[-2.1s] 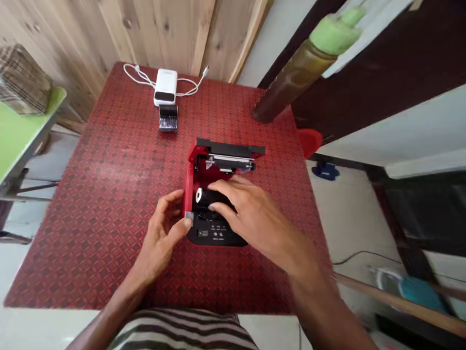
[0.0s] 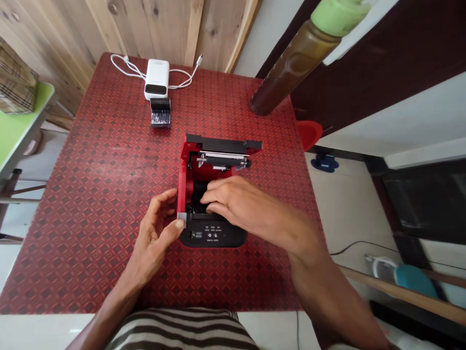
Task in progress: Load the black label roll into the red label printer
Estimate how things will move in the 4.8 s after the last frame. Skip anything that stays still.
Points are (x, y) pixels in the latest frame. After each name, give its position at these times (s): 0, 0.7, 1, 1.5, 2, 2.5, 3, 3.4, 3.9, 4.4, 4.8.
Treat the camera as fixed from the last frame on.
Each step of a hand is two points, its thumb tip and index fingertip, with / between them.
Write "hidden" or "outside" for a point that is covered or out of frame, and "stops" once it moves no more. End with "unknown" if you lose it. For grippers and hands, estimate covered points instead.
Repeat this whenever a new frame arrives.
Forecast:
black label roll with white core: (202, 193) (204, 195) (205, 196) (206, 196) hidden hidden hidden hidden hidden (206, 181) (206, 181)
left hand: (184, 215)/(179, 193) (184, 216)/(179, 193) (178, 215)/(178, 194) (187, 135)/(201, 132) (194, 199)/(179, 170) (194, 201)/(185, 175) (181, 211)/(179, 184) (182, 213)/(178, 185) (187, 211)/(181, 184) (182, 213)/(180, 184) (185, 214)/(181, 187)
right hand: (208, 204)/(210, 219) (214, 199)/(212, 211) (209, 226)/(208, 231) (223, 224)/(209, 223) (224, 236)/(210, 229) (221, 224)/(223, 204) (240, 244)/(259, 213) (214, 241)/(225, 217) (215, 241)/(222, 219) (259, 216)/(258, 196) (227, 178)/(230, 177)

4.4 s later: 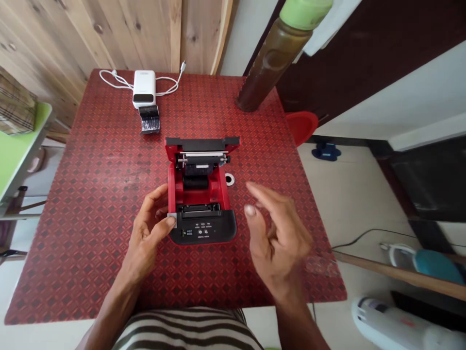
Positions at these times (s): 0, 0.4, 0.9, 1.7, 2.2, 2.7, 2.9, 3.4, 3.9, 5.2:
black label roll with white core: (195, 182) (195, 182) (195, 194) (195, 195) (215, 191) (238, 216) (237, 222) (237, 221) (237, 221) hidden
black label roll with white core: (229, 181) (229, 181) (229, 181) (229, 181) (229, 181) (229, 181) (229, 181) (229, 181) (232, 181) (195, 207)
right hand: (245, 210)/(240, 191) (212, 176)/(215, 176) (213, 170)/(206, 181) (199, 189)/(197, 192) (214, 198)/(212, 191) (229, 217)/(230, 216) (231, 226)/(225, 219) (238, 229)/(227, 210) (221, 187)/(219, 182) (214, 214)/(204, 200)

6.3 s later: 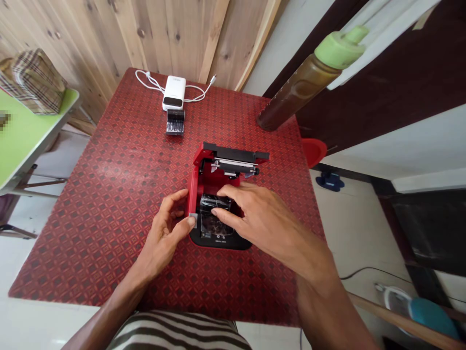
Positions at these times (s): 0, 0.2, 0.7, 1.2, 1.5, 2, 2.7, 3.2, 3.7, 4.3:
black label roll with white core: (216, 203) (216, 204) (216, 199) (212, 196) (214, 196) (222, 195) hidden hidden hidden hidden
left hand: (196, 213)/(192, 194) (196, 212)/(191, 193) (197, 214)/(192, 194) (197, 212)/(192, 194) (197, 212)/(192, 193) (190, 170)/(189, 152) (205, 194)/(194, 173) (205, 195)/(198, 174) (191, 215)/(190, 188) (196, 211)/(190, 188)
right hand: (217, 205)/(219, 208) (222, 206)/(224, 207) (221, 196)/(219, 199) (222, 193)/(217, 194) (225, 209)/(218, 217) (238, 208)/(224, 219) (237, 227)/(224, 228) (234, 222)/(232, 204) (242, 246)/(259, 218) (238, 245)/(266, 220)

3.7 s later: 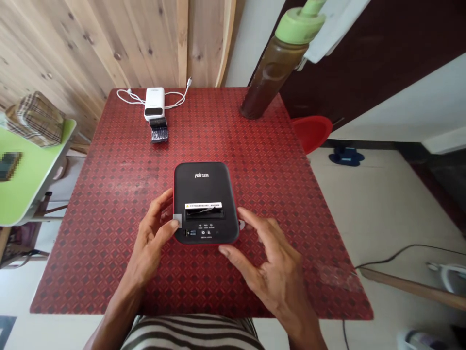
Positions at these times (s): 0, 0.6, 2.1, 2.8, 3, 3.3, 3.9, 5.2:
black label roll with white core: (242, 225) (242, 225) (242, 225) (242, 225) (242, 225) (242, 225) (242, 225) (234, 213)
black label roll with white core: hidden hidden (193, 198) (246, 182) (274, 171) (237, 188) stops
right hand: (225, 239)/(239, 209) (223, 238)/(246, 210) (202, 190)/(194, 192) (242, 189)/(246, 181) (261, 172)/(274, 172) (228, 190)/(231, 188) (246, 205)/(240, 188) (239, 228)/(226, 205)

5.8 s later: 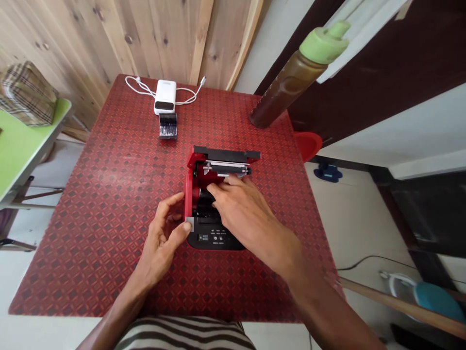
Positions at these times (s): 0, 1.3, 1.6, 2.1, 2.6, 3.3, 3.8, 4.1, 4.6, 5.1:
black label roll with white core: (208, 199) (206, 196) (207, 196) (211, 197) (218, 206) hidden hidden hidden hidden (220, 199)
left hand: (191, 218)/(187, 196) (191, 217)/(187, 196) (191, 218)/(187, 196) (187, 171)/(183, 151) (194, 160)/(199, 168) (199, 204)/(190, 180) (192, 206)/(187, 186) (192, 219)/(187, 193) stops
right hand: (219, 199)/(205, 197) (212, 204)/(208, 217) (217, 197)/(207, 208) (211, 204)/(205, 201) (226, 223)/(213, 226) (227, 228)/(229, 208) (235, 238)/(244, 212) (230, 249)/(249, 223) (230, 247)/(247, 224) (229, 246)/(245, 225)

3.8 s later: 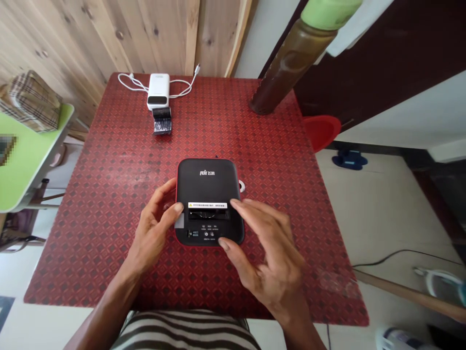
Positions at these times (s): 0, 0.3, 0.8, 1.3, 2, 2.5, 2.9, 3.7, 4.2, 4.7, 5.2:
black label roll with white core: hidden hidden hidden (204, 194) (204, 194) (199, 193) (198, 192) (249, 225) (245, 228) stops
black label roll with white core: (242, 187) (242, 187) (242, 187) (242, 187) (242, 187) (242, 187) (242, 187) (242, 187) (242, 187) (241, 188) (287, 187)
left hand: (181, 202)/(179, 182) (182, 215)/(179, 189) (180, 212)/(179, 186) (183, 211)/(181, 188) (181, 213)/(179, 187) (182, 214)/(180, 189) (181, 213)/(180, 189) (176, 213)/(176, 189) stops
right hand: (225, 233)/(232, 206) (223, 245)/(243, 218) (222, 242)/(240, 218) (222, 242)/(238, 219) (230, 179)/(222, 178) (209, 190)/(205, 191) (206, 190)/(202, 192) (241, 226)/(243, 222) (239, 236)/(231, 224) (241, 197)/(236, 183) (267, 197)/(272, 187)

